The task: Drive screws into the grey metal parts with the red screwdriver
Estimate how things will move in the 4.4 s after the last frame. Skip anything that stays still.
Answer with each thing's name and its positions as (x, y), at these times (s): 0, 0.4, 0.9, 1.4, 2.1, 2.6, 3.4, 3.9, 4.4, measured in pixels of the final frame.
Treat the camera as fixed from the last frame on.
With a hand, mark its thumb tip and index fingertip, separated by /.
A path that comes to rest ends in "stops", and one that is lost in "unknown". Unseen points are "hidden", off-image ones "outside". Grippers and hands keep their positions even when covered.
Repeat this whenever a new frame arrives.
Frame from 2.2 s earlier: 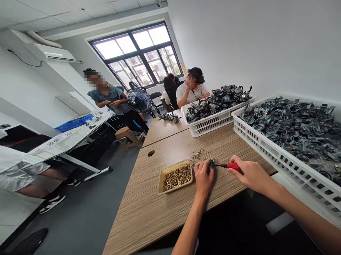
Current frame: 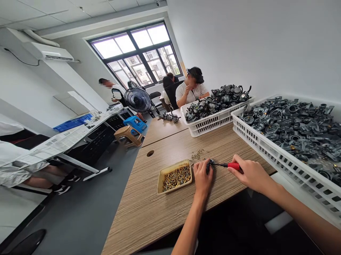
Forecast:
right hand: (230, 167)/(235, 167) (231, 168)/(233, 167) (231, 169)/(233, 167) (231, 165)/(232, 165) stops

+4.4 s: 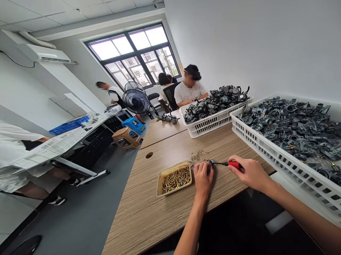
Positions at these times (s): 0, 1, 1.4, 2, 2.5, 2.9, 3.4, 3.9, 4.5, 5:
left hand: (210, 166)/(212, 166) (210, 167)/(211, 161) (210, 167)/(211, 161) (210, 167)/(212, 161) (210, 166)/(211, 160) (210, 164)/(212, 159) (209, 165)/(211, 158) (209, 165)/(211, 158) (208, 165)/(209, 159) (209, 165)/(206, 156)
right hand: (229, 166)/(229, 165) (232, 169)/(226, 167) (234, 167)/(227, 166) (232, 167)/(230, 168) (232, 167)/(231, 163) (225, 160)/(232, 161) (225, 160)/(231, 159) (225, 159)/(235, 159) (223, 165)/(224, 164) (228, 163)/(226, 163)

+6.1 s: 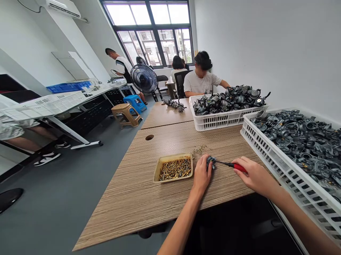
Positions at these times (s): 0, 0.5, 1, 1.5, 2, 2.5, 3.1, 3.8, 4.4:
red-handled screwdriver: (234, 165) (231, 170) (234, 167) (239, 165) (243, 161) (242, 162) (242, 161) (245, 159) (242, 162)
left hand: (210, 161)/(211, 155) (210, 162)/(211, 156) (210, 162)/(211, 155) (211, 163)/(212, 156) (212, 163)/(208, 154) (211, 162)/(208, 155) (210, 160)/(208, 158) (216, 168)/(214, 155) (211, 162)/(211, 153)
right hand: (236, 168)/(231, 167) (232, 174)/(232, 177) (234, 168)/(232, 171) (235, 165)/(242, 172) (240, 161)/(241, 167) (240, 162)/(244, 168) (240, 161)/(243, 168) (242, 159)/(245, 166) (240, 162)/(241, 167)

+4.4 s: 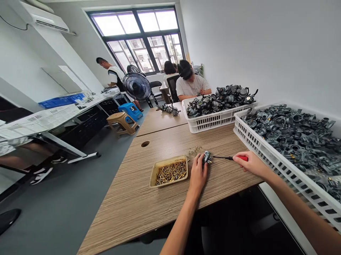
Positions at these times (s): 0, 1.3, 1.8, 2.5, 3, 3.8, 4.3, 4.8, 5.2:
right hand: (231, 159)/(233, 164) (230, 161)/(232, 167) (232, 163)/(236, 160) (233, 158)/(236, 160) (230, 160)/(233, 162) (230, 160)/(233, 161) (230, 160)/(233, 162) (231, 159)/(234, 161) (234, 155)/(237, 158)

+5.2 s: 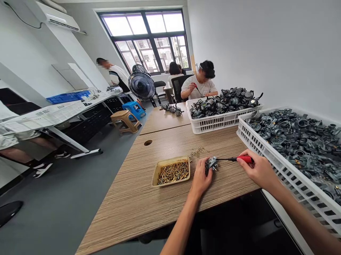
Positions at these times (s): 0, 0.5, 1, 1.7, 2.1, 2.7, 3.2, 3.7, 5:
red-handled screwdriver: (237, 159) (237, 160) (237, 157) (237, 162) (234, 169) (244, 166) (245, 174) (235, 171) (225, 170)
left hand: (210, 168)/(211, 158) (210, 169)/(208, 156) (211, 166)/(203, 156) (209, 174)/(212, 158) (209, 173)/(211, 158) (214, 175)/(213, 157) (214, 174)/(213, 158) (214, 168)/(208, 157) (210, 164)/(209, 159)
right hand: (238, 158)/(241, 161) (238, 158)/(241, 161) (238, 156)/(240, 158) (237, 158)/(239, 163) (233, 168)/(236, 174) (242, 164)/(252, 172) (243, 173)/(251, 182) (234, 170)/(241, 178) (224, 167)/(224, 174)

